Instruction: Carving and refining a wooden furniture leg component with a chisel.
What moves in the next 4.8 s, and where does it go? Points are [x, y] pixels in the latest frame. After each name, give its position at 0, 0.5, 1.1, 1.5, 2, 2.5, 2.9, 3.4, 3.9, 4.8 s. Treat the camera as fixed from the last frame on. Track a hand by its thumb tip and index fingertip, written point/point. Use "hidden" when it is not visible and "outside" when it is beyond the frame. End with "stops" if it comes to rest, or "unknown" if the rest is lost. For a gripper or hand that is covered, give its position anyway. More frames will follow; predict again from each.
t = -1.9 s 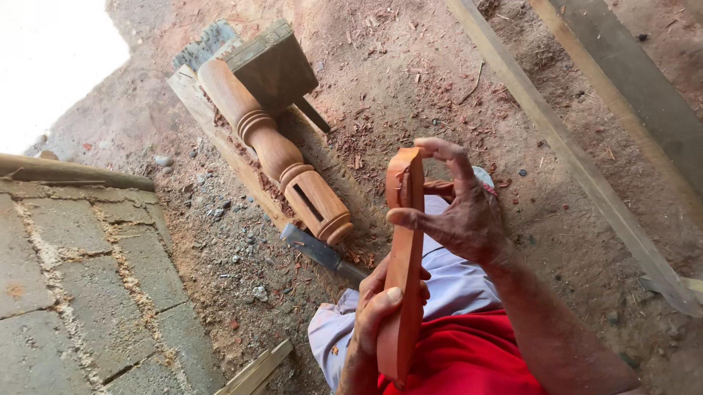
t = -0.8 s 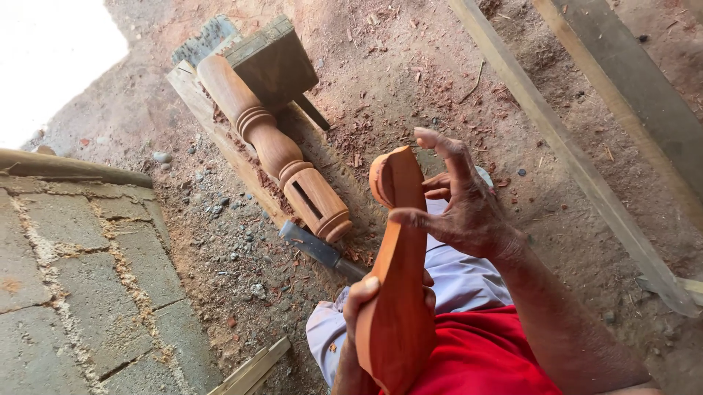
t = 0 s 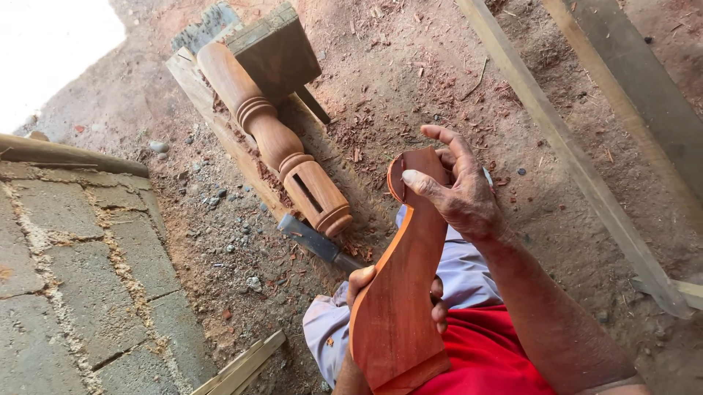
curved reddish wooden furniture leg: [405, 272] [398, 277] [411, 285] [412, 287] [402, 287] [404, 285] [410, 281] [418, 261] [424, 262] [426, 259]
left hand: [369, 269]/[431, 264] [361, 263]/[425, 251] [373, 267]/[441, 285] [375, 269]/[445, 294] [363, 266]/[430, 283] [365, 267]/[429, 287] [390, 265]/[417, 250] [422, 276]/[405, 228] [436, 290]/[417, 231] [402, 288]/[397, 256]
right hand: [409, 179]/[426, 130] [412, 177]/[425, 131] [409, 179]/[408, 143] [408, 192]/[404, 142] [401, 193]/[402, 145] [410, 169]/[404, 145] [407, 171]/[391, 159] [408, 175]/[389, 157] [412, 189]/[396, 152] [423, 170]/[402, 164]

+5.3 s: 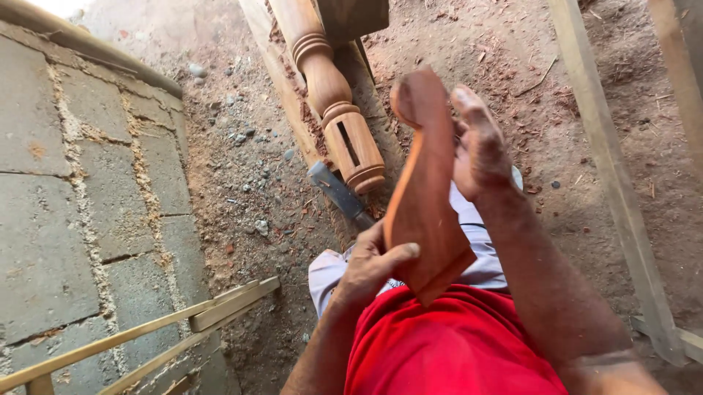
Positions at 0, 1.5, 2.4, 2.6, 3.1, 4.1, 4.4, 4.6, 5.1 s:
curved reddish wooden furniture leg: [426, 192] [323, 173] [309, 219] [312, 182] [322, 151] [339, 134] [339, 131] [339, 123] [331, 127]
left hand: [416, 253]/[416, 222] [275, 236]/[302, 255] [317, 166]/[295, 135] [321, 123]/[297, 94] [333, 108]/[315, 85] [343, 102]/[337, 93] [343, 105]/[337, 93] [340, 102]/[330, 92] [331, 122]/[310, 113]
right hand: [463, 98]/[457, 88] [351, 164]/[353, 151] [365, 167]/[355, 187] [389, 140]/[391, 143] [361, 163]/[383, 125] [364, 155]/[385, 120] [362, 155]/[384, 122] [361, 153]/[382, 122] [371, 140]/[381, 142]

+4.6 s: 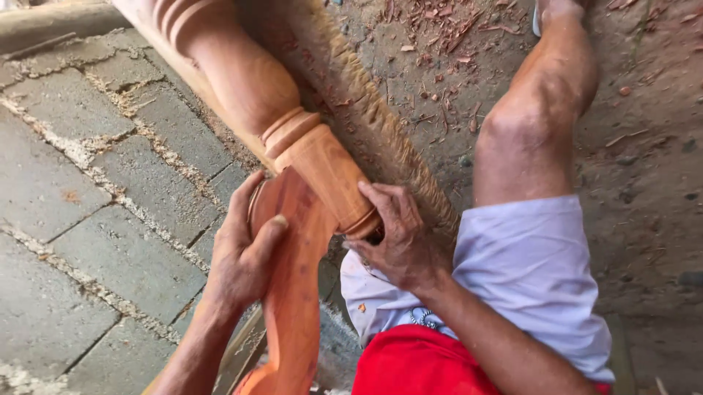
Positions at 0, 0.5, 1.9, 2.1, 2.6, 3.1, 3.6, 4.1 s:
curved reddish wooden furniture leg: [292, 280] [287, 272] [326, 266] [333, 255] [328, 334] [286, 352] [263, 330] [296, 349]
left hand: [280, 221]/[261, 172] [287, 238]/[257, 195] [267, 219]/[291, 193] [310, 276]/[304, 259] [338, 309]/[312, 280] [329, 338]/[306, 278] [313, 284]/[293, 250] [345, 278]/[301, 242]
right hand: [347, 244]/[365, 182] [353, 245]/[376, 184] [273, 228]/[276, 168] [262, 225]/[258, 163] [269, 265]/[260, 213] [249, 292]/[230, 232] [231, 284]/[216, 231] [241, 275]/[223, 228]

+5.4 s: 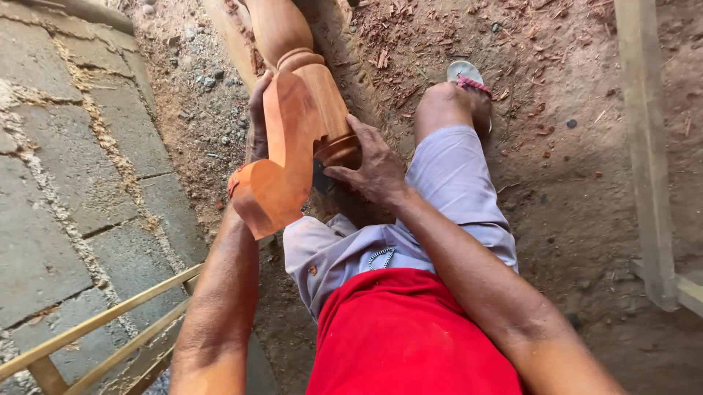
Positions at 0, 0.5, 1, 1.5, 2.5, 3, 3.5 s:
curved reddish wooden furniture leg: [285, 156] [286, 157] [286, 149] [282, 143] [284, 152] [431, 174] [672, 209]
left hand: [266, 87]/[289, 75] [293, 112]/[264, 77] [324, 139]/[274, 87] [296, 123]/[274, 74] [287, 131]/[270, 116] outside outside
right hand: [328, 174]/[351, 116] [329, 170]/[356, 114] [322, 166]/[354, 118] [325, 171]/[353, 120] [337, 158]/[364, 125] unknown

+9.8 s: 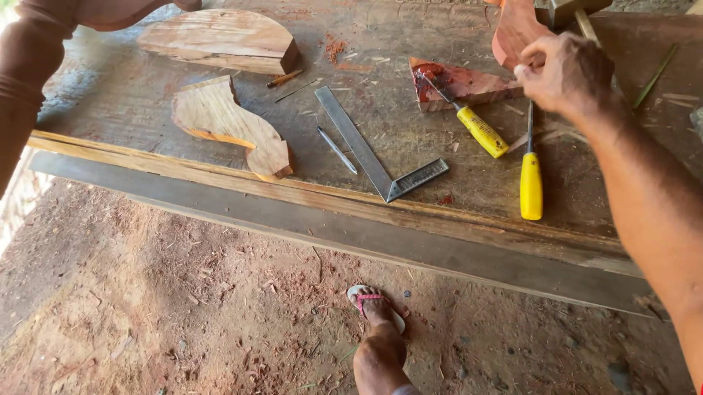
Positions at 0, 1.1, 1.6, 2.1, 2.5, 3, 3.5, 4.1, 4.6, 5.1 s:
curved reddish wooden furniture leg: [518, 31] outside [549, 19] [601, 99] [592, 123] [600, 180] [433, 371] outside outside outside
yellow-handled chisel with red-stained blade: [467, 116] [467, 116] [467, 116] [467, 116] [433, 98] [389, 177] [363, 328] [371, 382] outside outside
left hand: [363, 393]/[352, 378] [394, 263]/[380, 255] [432, 139]/[412, 110] [466, 65]/[453, 39] [475, 83]/[457, 69] [420, 181]/[412, 145] [418, 387]/[392, 372] outside outside outside
right hand: [515, 79]/[526, 68] outside [573, 87]/[612, 21] [566, 187]/[642, 138] [563, 205]/[630, 150] [567, 273]/[629, 225] outside [415, 388]/[395, 368] outside/[391, 392] outside/[371, 387]

